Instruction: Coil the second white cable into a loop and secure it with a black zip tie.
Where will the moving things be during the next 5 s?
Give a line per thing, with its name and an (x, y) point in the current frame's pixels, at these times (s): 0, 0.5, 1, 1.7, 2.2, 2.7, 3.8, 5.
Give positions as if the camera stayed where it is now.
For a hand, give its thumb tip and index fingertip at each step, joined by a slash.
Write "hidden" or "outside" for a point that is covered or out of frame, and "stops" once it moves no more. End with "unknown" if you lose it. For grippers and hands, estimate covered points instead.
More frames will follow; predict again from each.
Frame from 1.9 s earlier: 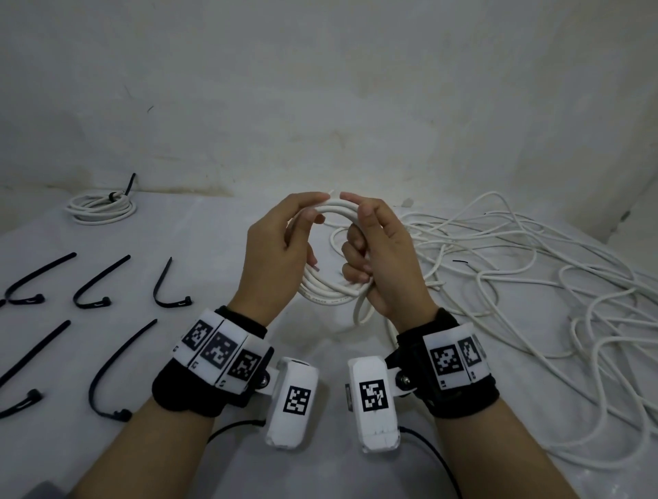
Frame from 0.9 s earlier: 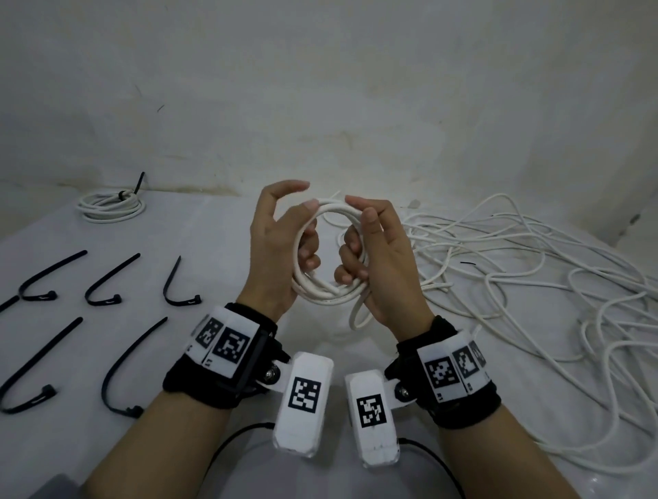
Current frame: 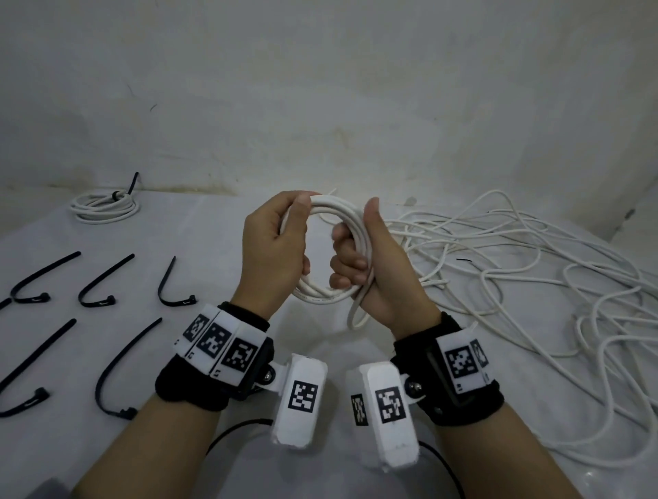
coiled white cable: (327, 248) (344, 241) (357, 229) (358, 240) (342, 252) (324, 262) (320, 216) (338, 231)
left hand: (301, 194)/(323, 198) (295, 188)/(335, 204) (340, 280)/(342, 281) (318, 231)/(327, 222) (311, 205)/(320, 225) (314, 210)/(316, 237) (266, 177)/(287, 205) (294, 190)/(308, 225)
right hand: (372, 197)/(332, 235) (384, 199)/(383, 241) (413, 198)/(398, 239) (411, 214)/(394, 250) (383, 220)/(373, 256) (358, 214)/(350, 228) (345, 200)/(344, 192) (377, 172)/(367, 221)

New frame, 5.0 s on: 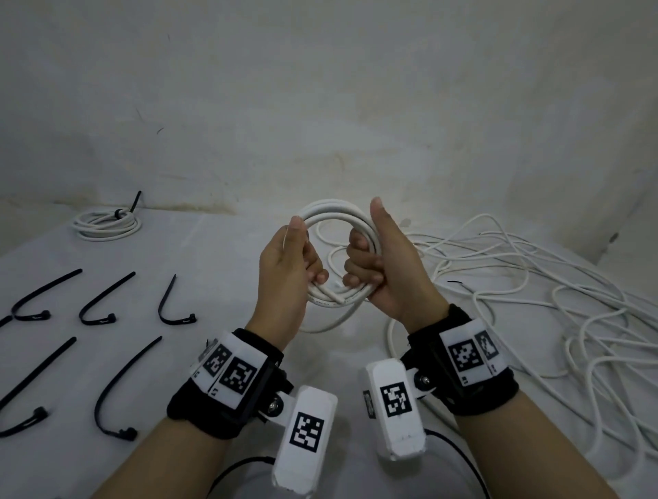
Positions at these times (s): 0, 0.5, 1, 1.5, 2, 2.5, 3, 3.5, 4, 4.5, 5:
coiled white cable: (335, 254) (385, 243) (378, 249) (360, 254) (353, 258) (341, 265) (326, 266) (329, 272) (328, 270) (322, 272) (331, 282)
left hand: (295, 215)/(308, 248) (294, 240)/(271, 232) (309, 255)/(311, 240) (311, 257)/(326, 242) (314, 258)/(327, 244) (297, 225)/(327, 225) (312, 236)/(323, 224) (313, 238)/(325, 238) (314, 225)/(324, 224) (306, 229)/(317, 226) (325, 241)/(338, 237)
right hand: (373, 200)/(363, 246) (437, 219)/(420, 252) (425, 229)/(410, 261) (413, 229)/(395, 263) (403, 228)/(388, 264) (390, 237)/(374, 271) (365, 231)/(343, 249) (358, 236)/(362, 220) (358, 239)/(361, 231) (344, 255)/(344, 240) (340, 239)/(336, 237)

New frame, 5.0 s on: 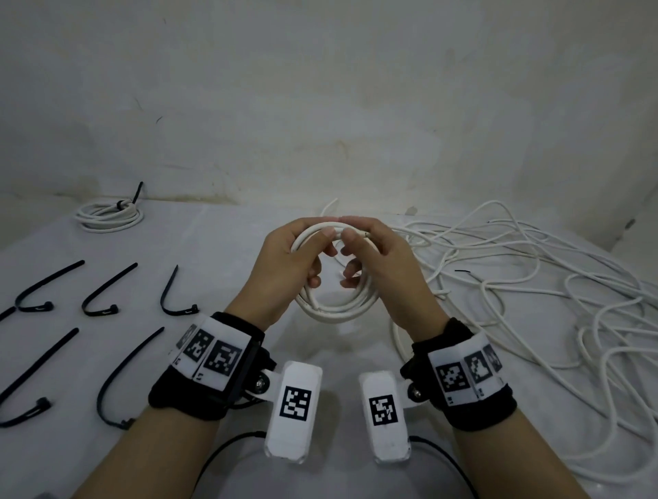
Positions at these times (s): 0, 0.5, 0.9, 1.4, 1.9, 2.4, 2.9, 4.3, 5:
coiled white cable: (334, 272) (344, 266) (345, 263) (345, 268) (339, 276) (334, 277) (326, 280) (329, 277) (334, 272)
black zip tie: (241, 404) (241, 404) (241, 404) (241, 404) (241, 404) (241, 404) (220, 406) (331, 266) (341, 258)
left hand: (327, 229)/(341, 224) (328, 222)/(341, 244) (326, 222)/(334, 219) (331, 227)/(339, 222) (325, 234)/(335, 236) (327, 233)/(341, 234) (228, 342)/(185, 359) (325, 265)/(295, 265) (328, 262)/(330, 268)
right hand: (342, 226)/(338, 225) (362, 223)/(356, 222) (354, 223)/(375, 224) (364, 222)/(375, 229) (365, 218)/(365, 259) (360, 226)/(373, 262) (353, 227)/(366, 266) (336, 221)/(332, 263) (343, 224)/(344, 257)

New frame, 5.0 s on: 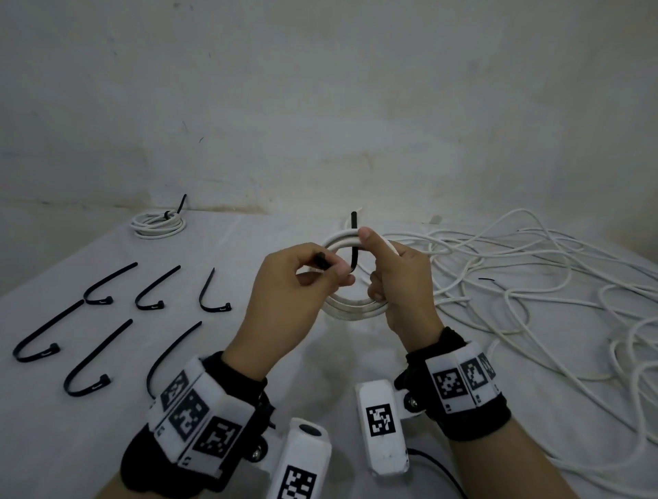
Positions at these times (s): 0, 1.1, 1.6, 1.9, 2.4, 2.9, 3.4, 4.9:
coiled white cable: (352, 275) (340, 277) (343, 274) (339, 279) (334, 299) (336, 314) (338, 317) (335, 324)
black zip tie: (351, 257) (339, 253) (335, 236) (335, 245) (330, 250) (338, 267) (339, 270) (336, 283)
left hand: (344, 264)/(346, 270) (342, 227)/(323, 243) (345, 224)/(342, 234) (336, 225)/(342, 235) (335, 249)/(333, 269) (347, 261)/(344, 277) (342, 264)/(344, 282) (342, 263)/(342, 257)
right hand: (361, 230)/(361, 260) (362, 230)/(348, 235) (363, 230)/(374, 256) (364, 227)/(350, 270) (354, 246)/(334, 257) (356, 258)/(356, 251) (349, 262)/(354, 258) (334, 254)/(338, 255)

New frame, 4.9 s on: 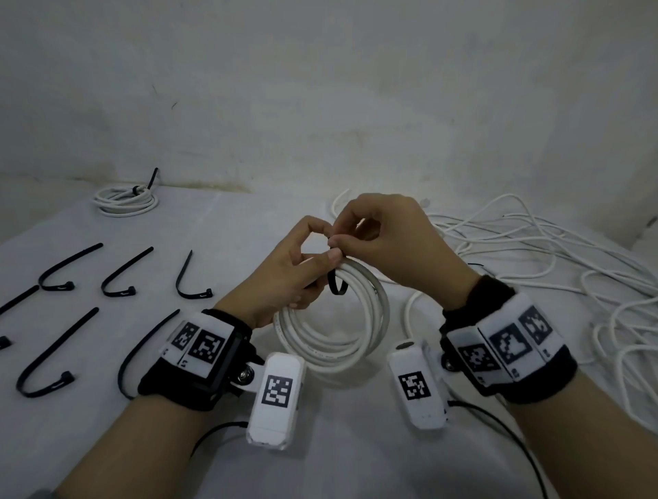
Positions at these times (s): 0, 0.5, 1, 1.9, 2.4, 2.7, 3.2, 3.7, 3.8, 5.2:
coiled white cable: (331, 314) (328, 313) (328, 292) (325, 273) (342, 254) (337, 278) (332, 280) (334, 270) (331, 273) (329, 278)
black zip tie: (336, 271) (331, 245) (313, 225) (302, 210) (341, 191) (317, 216) (316, 218) (327, 209) stops
left hand: (340, 248)/(338, 242) (334, 246)/(330, 252) (319, 228)/(320, 235) (295, 214)/(310, 222) (304, 234)/(327, 229) (303, 238)/(326, 239) (310, 244)/(313, 246) (319, 247)/(327, 232) (314, 245)/(327, 229) (314, 230)/(333, 216)
right hand: (330, 238)/(336, 239) (327, 199)/(333, 206) (353, 210)/(364, 211) (325, 245)/(319, 225) (351, 221)/(340, 203) (336, 241)/(324, 226) (333, 243)/(321, 233) (342, 234)/(335, 224) (338, 236)/(334, 230) (331, 202)/(328, 203)

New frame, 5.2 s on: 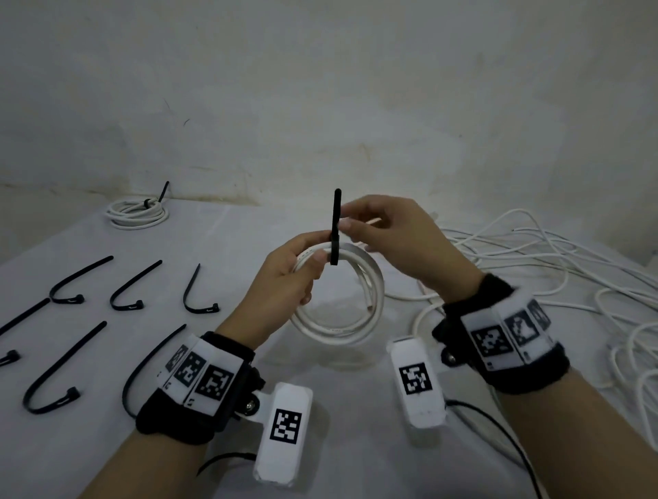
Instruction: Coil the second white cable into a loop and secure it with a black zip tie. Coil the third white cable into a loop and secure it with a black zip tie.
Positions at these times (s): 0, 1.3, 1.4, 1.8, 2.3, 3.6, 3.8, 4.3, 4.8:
coiled white cable: (336, 294) (338, 298) (336, 298) (336, 297) (321, 247) (194, 216) (196, 217) (197, 216) (199, 210)
black zip tie: (335, 229) (343, 229) (343, 228) (341, 224) (320, 186) (205, 199) (206, 199) (206, 199) hidden
left hand: (322, 246)/(341, 233) (320, 250)/(338, 238) (319, 250)/(333, 238) (315, 246)/(331, 237) (287, 220)/(302, 203) (184, 189)/(174, 203) (224, 215)/(187, 202) (222, 221)/(196, 192) (263, 194)/(264, 195)
right hand: (339, 218)/(336, 219) (336, 226)/(342, 234) (337, 225)/(343, 233) (338, 221)/(342, 231) (345, 211)/(335, 231) (287, 280)/(279, 261) (288, 282)/(279, 262) (289, 280)/(281, 263) (335, 252)/(329, 257)

